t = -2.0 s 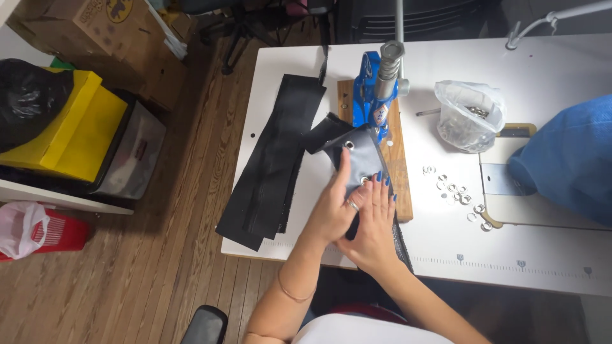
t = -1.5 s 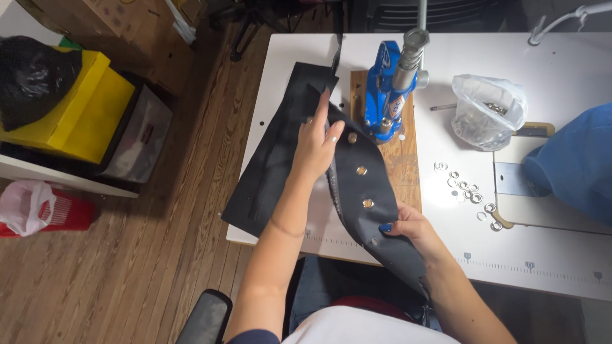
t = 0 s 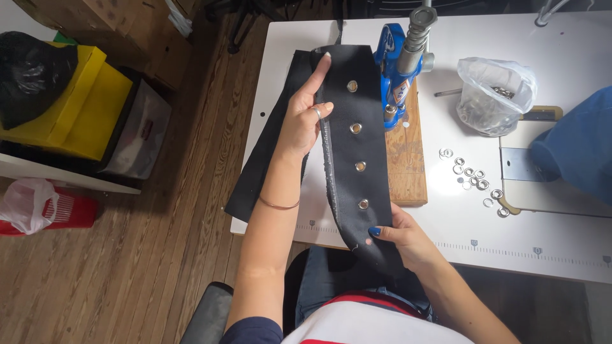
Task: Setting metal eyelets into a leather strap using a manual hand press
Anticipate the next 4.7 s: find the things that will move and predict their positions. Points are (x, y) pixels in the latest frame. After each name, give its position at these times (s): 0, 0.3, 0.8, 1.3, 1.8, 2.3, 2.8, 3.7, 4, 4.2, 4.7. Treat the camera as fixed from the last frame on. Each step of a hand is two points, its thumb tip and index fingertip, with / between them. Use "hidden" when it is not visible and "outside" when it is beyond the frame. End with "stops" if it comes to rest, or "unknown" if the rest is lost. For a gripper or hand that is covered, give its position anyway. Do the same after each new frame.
black leather strap with eyelets: (361, 191) (374, 183) (371, 171) (374, 172) (372, 174) (364, 171) (381, 176) (369, 176) (359, 176) (345, 177) (340, 171)
small metal eyelet: hidden hidden hidden hidden hidden hidden hidden hidden (485, 176) (478, 159) (395, 97)
left hand: (329, 108)/(328, 58) (329, 140)/(315, 114) (345, 172)/(320, 139) (369, 195)/(372, 178) (307, 170)/(310, 172) (362, 170)/(367, 146) (377, 168)/(385, 142) (363, 171)/(373, 146) (348, 173)/(353, 146) (334, 179)/(333, 151) (336, 178)/(334, 153)
right hand: (370, 231)/(364, 208) (377, 202)/(378, 186) (372, 178)/(374, 144) (375, 165)/(380, 131) (374, 167)/(380, 138) (370, 205)/(377, 190) (375, 265)/(380, 243) (491, 198)/(493, 183) (486, 179)/(487, 176) (480, 164)/(478, 160) (398, 103)/(397, 100)

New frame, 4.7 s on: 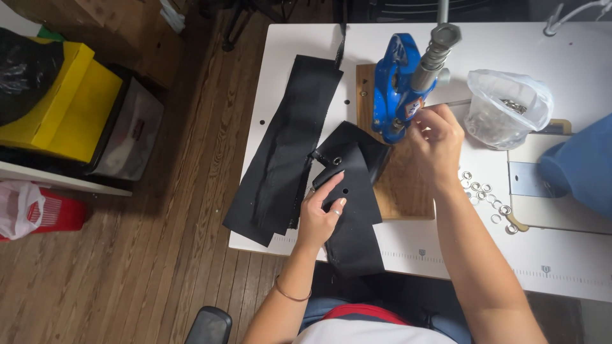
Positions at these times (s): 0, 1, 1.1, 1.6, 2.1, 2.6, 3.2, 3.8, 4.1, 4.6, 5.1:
black leather strap with eyelets: (350, 193) (358, 175) (361, 178) (363, 188) (333, 178) (337, 178) (404, 140) (403, 157) (396, 160) (390, 160) (394, 153)
small metal eyelet: (413, 120) (401, 131) (401, 131) hidden hidden hidden hidden hidden hidden hidden hidden
left hand: (345, 200)/(344, 174) (353, 187)/(320, 139) (354, 187)/(314, 138) (369, 214)/(337, 160) (336, 224)/(343, 211) (337, 183)/(327, 154) (382, 116)/(356, 74) (386, 134)/(367, 92) (385, 139)/(376, 92) (374, 132)/(361, 97) (370, 162)/(346, 133)
right hand: (412, 122)/(411, 119) (367, 215)/(374, 176) (373, 213)/(377, 176) (351, 256)/(348, 227) (329, 166)/(320, 133) (362, 209)/(367, 167) (429, 155)/(433, 133) (413, 180)/(417, 149) (408, 159)/(439, 124) (411, 157)/(409, 135) (416, 153)/(412, 133)

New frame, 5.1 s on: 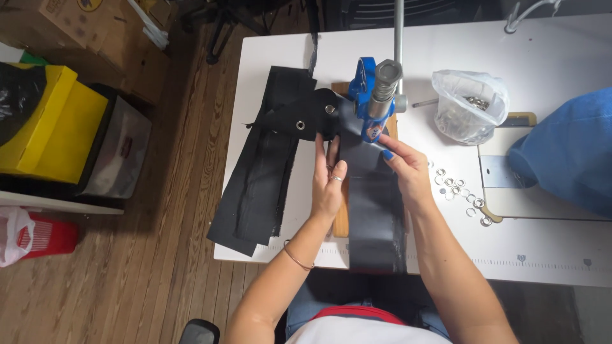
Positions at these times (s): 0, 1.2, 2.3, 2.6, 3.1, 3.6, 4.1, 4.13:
black leather strap with eyelets: (365, 155) (373, 167) (380, 166) (379, 165) (370, 167) stops
thin metal washer ring: hidden hidden hidden (439, 261) (374, 148) hidden hidden hidden
left hand: (342, 164)/(318, 138) (368, 151)/(369, 141) (373, 153)/(373, 141) (374, 152)/(372, 138) (374, 150)/(370, 137) (368, 141)/(372, 137) (364, 142)/(369, 133) (364, 142)/(369, 134)
right hand: (385, 154)/(381, 134) (391, 164)/(394, 143) (428, 272)/(434, 255) (440, 271)/(440, 271) (377, 147)/(382, 147) (369, 148)/(376, 143) (375, 147)/(375, 142) (375, 146)/(375, 142)

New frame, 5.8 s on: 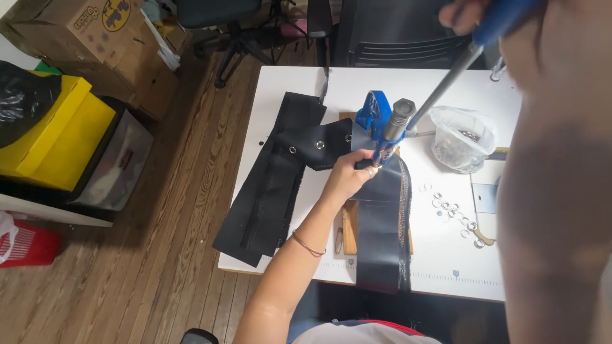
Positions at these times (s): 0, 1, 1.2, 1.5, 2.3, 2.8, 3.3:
press lever with blue grip: (459, 67) (498, 126) (474, 127) (490, 133) (443, 89) (400, 44) (400, 44)
left hand: (373, 169)/(381, 160) (376, 169)/(382, 160) (377, 170)/(385, 159) (382, 173)/(385, 160) (373, 176)/(374, 164) (376, 181)/(368, 147) (368, 187)/(361, 148)
right hand: outside/(492, 6) (588, 159)/(512, 158) (541, 168)/(514, 179) (532, 207)/(521, 215) (496, 66)/(528, 16) (426, 135)/(432, 115) (399, 224)/(409, 195)

